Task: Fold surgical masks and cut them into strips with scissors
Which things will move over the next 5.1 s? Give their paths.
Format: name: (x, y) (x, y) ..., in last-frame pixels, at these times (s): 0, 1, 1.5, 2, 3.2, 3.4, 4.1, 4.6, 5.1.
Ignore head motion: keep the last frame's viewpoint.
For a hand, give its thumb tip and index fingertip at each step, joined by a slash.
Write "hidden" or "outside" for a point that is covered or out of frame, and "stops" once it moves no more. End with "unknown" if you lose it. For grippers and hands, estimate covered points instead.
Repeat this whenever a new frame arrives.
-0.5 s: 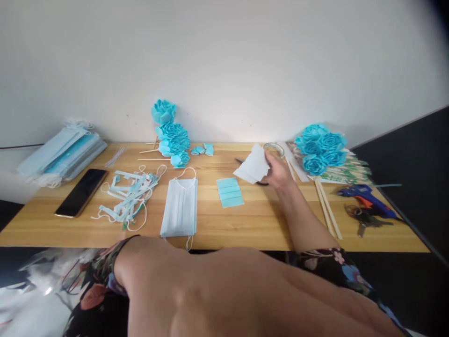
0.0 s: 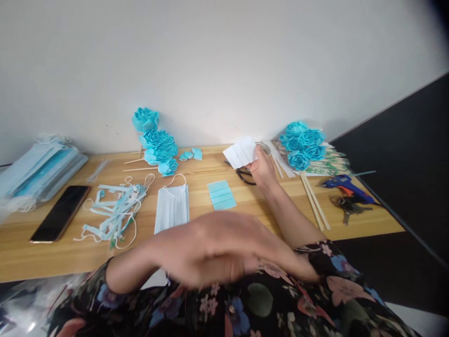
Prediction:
white and blue mask piece: (240, 153) (216, 165) (216, 179) (211, 181) (218, 181) stops
left hand: (250, 277)/(298, 285) (202, 164)/(201, 163) (208, 167)/(210, 169) (211, 170)/(208, 170) (217, 173)/(222, 171) (220, 177)/(221, 170) (219, 177)/(218, 170) (218, 174)/(211, 182) (217, 177)/(213, 183)
right hand: (258, 142)/(251, 146) (229, 163)/(228, 162) (225, 171)/(225, 150) (221, 184)/(221, 186) (224, 172)/(227, 176) (224, 172)/(226, 175) (224, 171)/(226, 174) (225, 171)/(225, 174) (219, 178)/(220, 179)

